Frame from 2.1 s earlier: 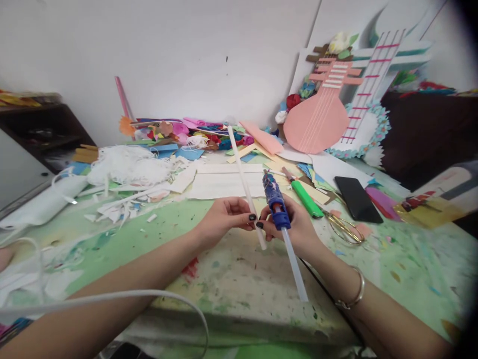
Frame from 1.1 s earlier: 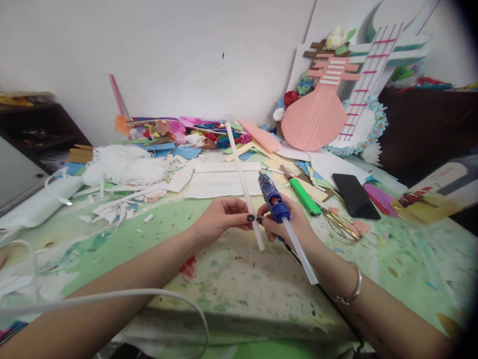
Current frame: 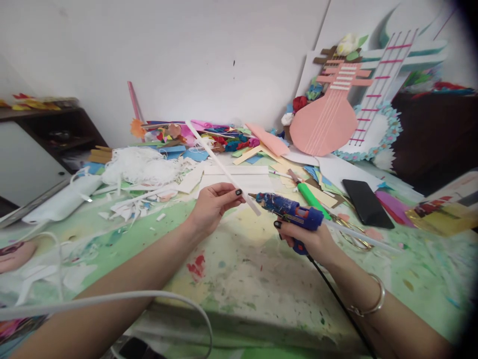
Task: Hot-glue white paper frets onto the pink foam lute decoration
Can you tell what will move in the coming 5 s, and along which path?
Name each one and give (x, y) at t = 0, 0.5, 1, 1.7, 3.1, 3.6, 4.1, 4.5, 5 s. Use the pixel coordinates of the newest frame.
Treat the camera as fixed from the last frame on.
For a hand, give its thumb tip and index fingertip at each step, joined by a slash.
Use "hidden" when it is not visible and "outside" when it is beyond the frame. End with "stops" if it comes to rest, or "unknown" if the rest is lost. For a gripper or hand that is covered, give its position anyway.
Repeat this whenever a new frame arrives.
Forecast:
long white paper strip: (223, 168) (224, 167) (226, 170) (231, 172) (220, 166) (215, 163) (209, 159) (204, 156) (203, 158)
blue hot glue gun: (291, 211) (290, 213) (290, 215) (290, 215) (289, 216) (289, 216) (289, 217) (290, 217) (280, 216)
left hand: (243, 192)/(239, 192) (243, 193)/(239, 192) (246, 195)/(241, 195) (248, 199)/(244, 199) (240, 191)/(236, 191) (238, 187)/(232, 187) (233, 183)/(227, 183) (228, 180)/(222, 179) (225, 177)/(220, 177)

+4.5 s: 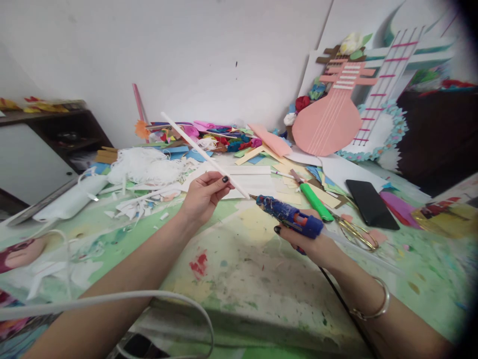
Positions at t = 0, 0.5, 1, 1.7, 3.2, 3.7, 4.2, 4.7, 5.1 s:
long white paper strip: (206, 157) (206, 158) (215, 162) (227, 173) (220, 181) (221, 181) (232, 183) (234, 184) (235, 185)
blue hot glue gun: (291, 216) (282, 216) (281, 218) (275, 228) stops
left hand: (230, 180)/(224, 179) (227, 177)/(222, 176) (231, 181)/(227, 178) (244, 190)/(239, 190) (248, 195)/(244, 193) (248, 196)/(243, 193) (254, 206)/(254, 204) (257, 212)/(257, 208) (259, 215)/(259, 212)
right hand: (276, 228)/(296, 237) (276, 231)/(284, 231) (284, 231)/(289, 227) (258, 219)/(259, 197) (269, 208)/(276, 199) (272, 210)/(278, 200) (266, 208)/(262, 216) (265, 207)/(264, 216) (263, 209)/(264, 217)

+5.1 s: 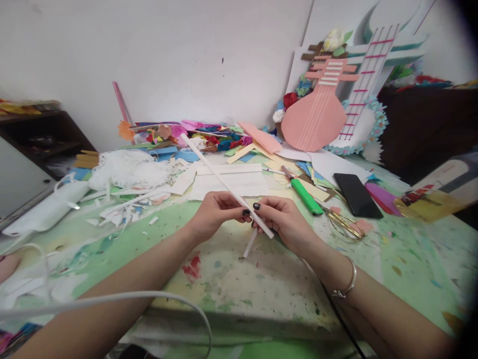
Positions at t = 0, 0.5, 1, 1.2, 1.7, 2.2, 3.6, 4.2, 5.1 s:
long white paper strip: (225, 184) (227, 188) (228, 190) (229, 193) (234, 197) (227, 193) (216, 183) (208, 182) (209, 184)
left hand: (250, 213)/(250, 210) (252, 216)/(252, 213) (253, 219)/(252, 216) (253, 221)/(254, 218) (257, 231)/(259, 228) (254, 219)/(253, 216) (247, 205)/(245, 203) (246, 206)/(244, 203) (244, 199)/(240, 195)
right hand: (253, 207)/(255, 215) (251, 208)/(255, 218) (251, 210)/(256, 220) (252, 211)/(257, 219) (251, 214)/(258, 219) (253, 211)/(257, 218) (257, 202)/(256, 214) (252, 209)/(249, 212) (262, 204)/(261, 211)

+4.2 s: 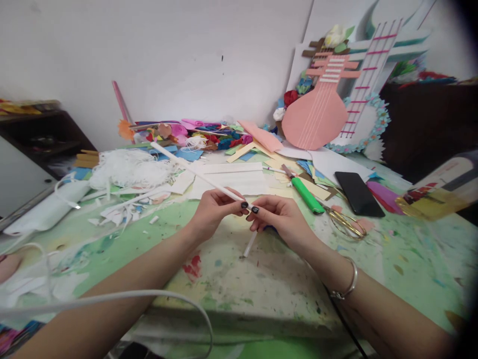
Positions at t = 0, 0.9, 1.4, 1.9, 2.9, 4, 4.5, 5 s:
long white paper strip: (208, 181) (209, 183) (198, 177) (195, 175) (204, 178) (201, 176) (196, 175) (194, 174)
blue hot glue gun: (270, 228) (270, 228) (267, 216) (300, 186) (278, 203) (282, 202) (287, 199) (296, 190)
left hand: (247, 205)/(244, 202) (244, 197)/(240, 194) (238, 190)/(235, 188) (235, 188)/(230, 186) (243, 196)/(239, 194) (239, 192)/(235, 190) (235, 189)/(230, 186) (234, 187)/(230, 188)
right hand: (252, 208)/(250, 211) (263, 202)/(262, 210) (271, 234)/(281, 225) (292, 198)/(299, 205) (273, 216)/(282, 222) (276, 216)/(282, 218) (280, 211)/(293, 216) (282, 202)/(285, 205)

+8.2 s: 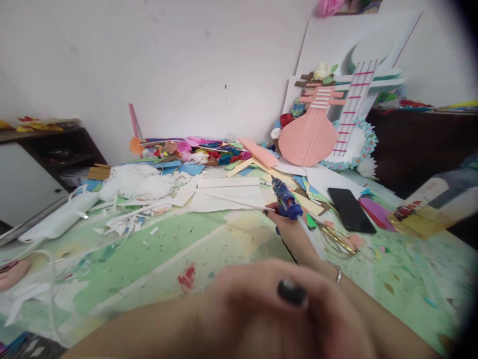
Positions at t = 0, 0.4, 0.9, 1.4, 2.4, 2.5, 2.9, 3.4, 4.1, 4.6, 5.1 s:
long white paper strip: (235, 201) (229, 198) (215, 187) (216, 188) (214, 190) (213, 190) (216, 187) (216, 191) (223, 196) (231, 201) (230, 200)
blue hot glue gun: (286, 199) (283, 203) (272, 215) (272, 216) (273, 218) (274, 218) (273, 217) (271, 219) (270, 219) (264, 222) (264, 222)
right hand: (268, 210)/(271, 207) (264, 212)/(268, 213) (253, 223)/(258, 220) (255, 222)/(261, 220) (257, 223)/(260, 218) (258, 222)/(262, 217) (259, 222)/(264, 223) (258, 224)/(260, 224) (255, 224)/(261, 224) (250, 229)/(258, 230) (251, 230)/(257, 229)

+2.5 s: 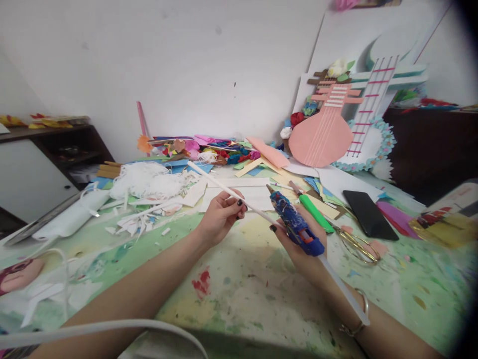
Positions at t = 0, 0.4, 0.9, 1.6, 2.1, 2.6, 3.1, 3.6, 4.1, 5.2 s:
long white paper strip: (230, 191) (233, 188) (233, 193) (240, 197) (248, 204) stops
blue hot glue gun: (296, 223) (295, 222) (292, 224) (291, 224) (284, 227) stops
left hand: (247, 203)/(243, 201) (242, 197)/(238, 190) (240, 195)/(238, 191) (244, 197)/(243, 192) (252, 207)/(249, 193) stops
right hand: (278, 227)/(282, 221) (278, 227)/(285, 228) (277, 229)/(281, 229) (275, 228)/(281, 229) (269, 233)/(277, 235) (269, 234)/(276, 234) (269, 234)/(275, 234) (270, 235)/(277, 236) (271, 234)/(279, 237) (271, 233)/(276, 235)

